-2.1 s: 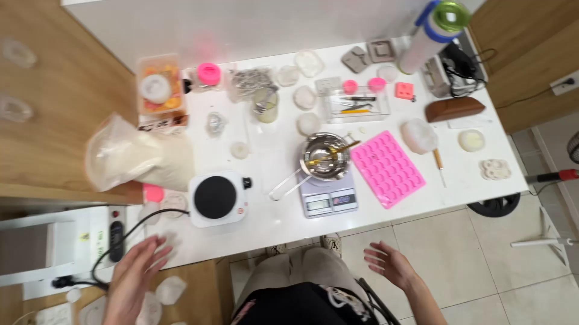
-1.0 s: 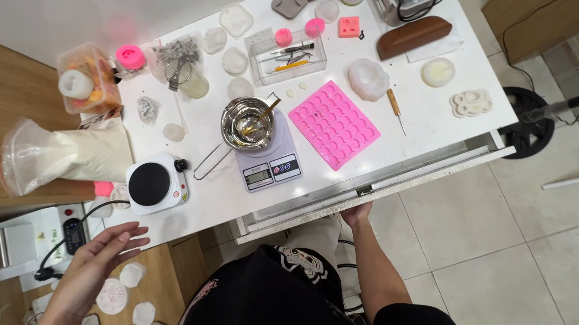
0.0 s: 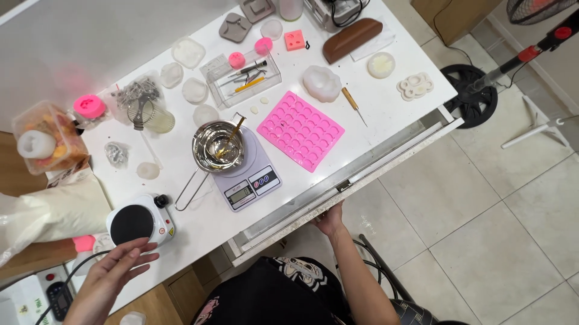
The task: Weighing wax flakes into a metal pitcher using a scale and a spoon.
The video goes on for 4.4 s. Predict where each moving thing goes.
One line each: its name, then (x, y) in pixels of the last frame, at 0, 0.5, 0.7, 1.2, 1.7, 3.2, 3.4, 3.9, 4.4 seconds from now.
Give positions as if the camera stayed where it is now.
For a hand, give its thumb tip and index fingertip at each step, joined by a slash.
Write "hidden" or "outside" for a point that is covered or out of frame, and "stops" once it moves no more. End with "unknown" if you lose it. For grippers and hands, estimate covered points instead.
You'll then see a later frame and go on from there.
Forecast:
long gold spoon: (232, 136) (232, 136) (232, 136) (233, 144) (238, 144) (232, 143) (237, 146) (242, 151) (249, 151)
plastic bag of wax flakes: (50, 217) (50, 217) (50, 217) (50, 217) (50, 217) (51, 213) (48, 214) (49, 207) (63, 188)
left hand: (133, 252)/(149, 245) (128, 255)/(143, 246) (129, 266)/(141, 255) (131, 292)/(140, 280) (87, 271)/(90, 259) outside/(28, 253) outside/(23, 247) outside/(10, 222) (2, 201)/(7, 204)
right hand: (342, 193)/(317, 198) (330, 181)/(317, 186) (314, 204)/(319, 218) (258, 125)/(271, 121) (267, 126)/(271, 124) (280, 130)/(275, 131) (285, 133)/(278, 134) (286, 139)/(280, 141) (290, 145)/(282, 144)

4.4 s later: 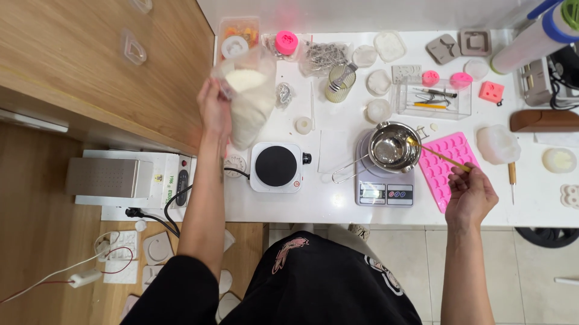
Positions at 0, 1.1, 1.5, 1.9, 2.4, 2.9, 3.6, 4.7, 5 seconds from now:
long gold spoon: (440, 154) (405, 156) (405, 161) stops
plastic bag of wax flakes: (247, 93) (270, 277) (267, 299) (250, 291) (225, 266) (276, 212) (291, 195) (312, 195) (305, 216)
white electric hot plate: (277, 167) (277, 167) (277, 167) (277, 167) (251, 137) (254, 131) stops
left hand: (215, 79)/(219, 84) (214, 301)/(226, 314) outside outside (176, 291)/(184, 277) (225, 218)/(233, 226) (258, 211)/(266, 220) (330, 219)/(297, 197) (333, 241)/(300, 226)
right hand: (477, 170)/(468, 165) (433, 147)/(428, 146) (434, 162)/(443, 147) (291, 207)/(295, 193) (274, 171)/(272, 152) (350, 214)/(339, 204) (319, 174)/(329, 189) (443, 162)/(450, 166) (447, 161)/(460, 155)

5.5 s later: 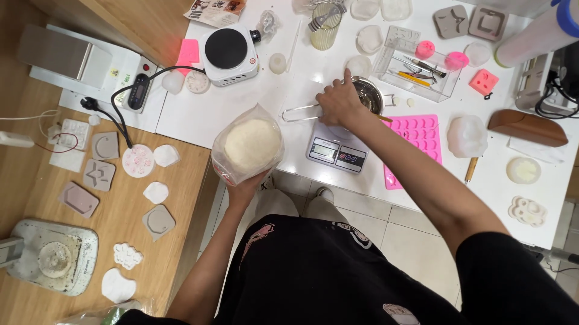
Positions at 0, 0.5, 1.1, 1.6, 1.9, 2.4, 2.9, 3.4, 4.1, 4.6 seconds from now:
long gold spoon: (382, 117) (382, 117) (382, 117) (382, 117) (382, 117) (382, 117) (382, 117) (382, 117) (361, 124) (420, 99)
plastic bag of wax flakes: (249, 144) (258, 132) (264, 118) stops
steel pitcher with wire handle: (362, 97) (356, 113) (364, 107) (364, 107) (364, 107) (364, 107) (364, 107) (360, 107) (361, 108) (426, 80)
left hand: (268, 173)/(242, 153) (274, 153)/(243, 131) (283, 145)/(259, 128) (283, 142)/(261, 126) (285, 142)/(262, 124) (285, 143)/(263, 125) stops
right hand: (323, 119)/(324, 99) (328, 98)/(342, 91) (399, 140)/(399, 154) (288, 204)/(281, 185) (252, 214)/(248, 187) (262, 200)/(258, 185) (400, 138)/(410, 125) (391, 135)/(387, 129) (390, 141)/(382, 133) (445, 126)/(438, 116)

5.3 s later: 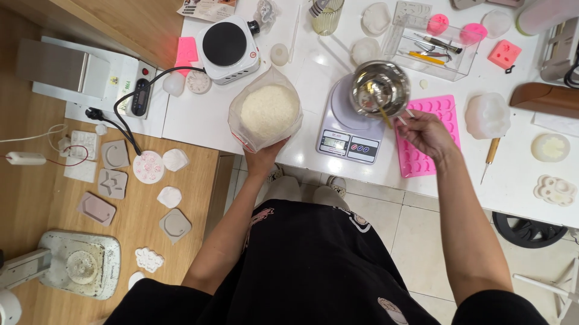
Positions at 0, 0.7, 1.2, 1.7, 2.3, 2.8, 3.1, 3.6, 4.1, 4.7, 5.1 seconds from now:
long gold spoon: (380, 106) (411, 105) (420, 101) (465, 112) (412, 111) (375, 111) (372, 111) (372, 110) (374, 111) stops
plastic bag of wax flakes: (266, 110) (197, 97) (198, 95) (198, 95) (198, 95) (198, 95) (198, 95) (198, 95) (198, 95) (201, 94) (206, 96)
steel pitcher with wire handle: (380, 89) (400, 86) (407, 78) (469, 77) (415, 80) (371, 92) (368, 92) (369, 89) stops
left hand: (287, 139)/(266, 121) (227, 120)/(212, 114) (269, 150)/(259, 140) (382, 122)/(376, 88) (323, 127)/(314, 108) (236, 155)/(223, 154) (235, 152)/(220, 151) (236, 151)/(220, 150) (236, 150)/(218, 149) (243, 131)/(188, 126) (250, 131)/(210, 112)
right hand: (409, 124)/(401, 112) (434, 128)/(425, 116) (439, 127)/(431, 112) (476, 143)/(471, 129) (424, 133)/(421, 123) (392, 131)/(386, 123) (395, 127)/(388, 120) (398, 126)/(388, 117) (418, 126)/(409, 123) (402, 125)/(404, 139) (400, 124)/(398, 133)

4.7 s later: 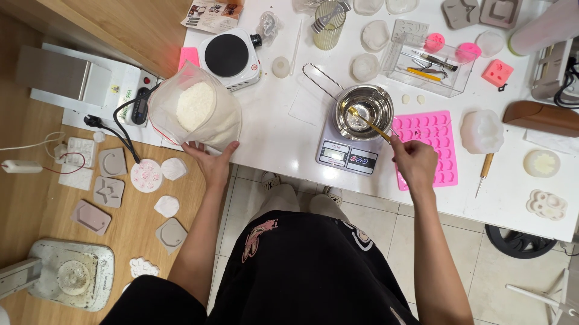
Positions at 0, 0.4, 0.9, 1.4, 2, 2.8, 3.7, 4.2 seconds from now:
long gold spoon: (371, 125) (371, 125) (394, 98) (324, 114) (334, 112) (338, 108) (341, 109) (393, 99)
plastic bag of wax flakes: (196, 107) (202, 109) (276, 110) (300, 116) (302, 115) stops
left hand: (238, 144)/(183, 138) (245, 143)/(206, 124) (272, 148)/(243, 116) (288, 142)/(262, 114) stops
right hand: (395, 140)/(397, 154) (393, 139)/(391, 148) (435, 127)/(433, 123) (343, 108)/(340, 117) (362, 107)/(354, 115) (374, 101)/(366, 107) (376, 100)/(369, 106) (438, 99)/(428, 104)

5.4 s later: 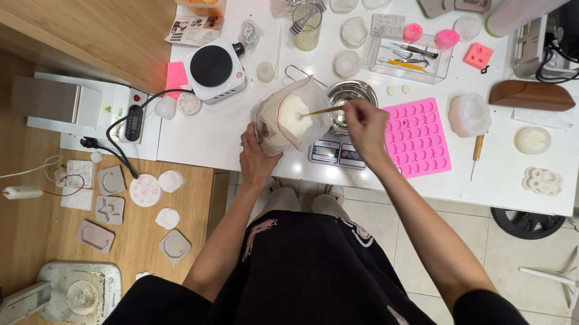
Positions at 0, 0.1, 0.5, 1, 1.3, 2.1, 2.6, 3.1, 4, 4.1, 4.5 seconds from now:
long gold spoon: (322, 111) (312, 111) (321, 108) (372, 91) (369, 109) (313, 104) (322, 103) (378, 89) (332, 109) stops
right hand: (346, 105)/(342, 107) (334, 104)/(329, 110) (353, 102)/(346, 106) (414, 88)/(407, 92) (398, 114)/(392, 114) (336, 98)/(330, 110) (357, 97)/(350, 102) (422, 86)/(414, 91) (360, 101)/(354, 106) (351, 102)/(345, 110) (361, 99)/(354, 108)

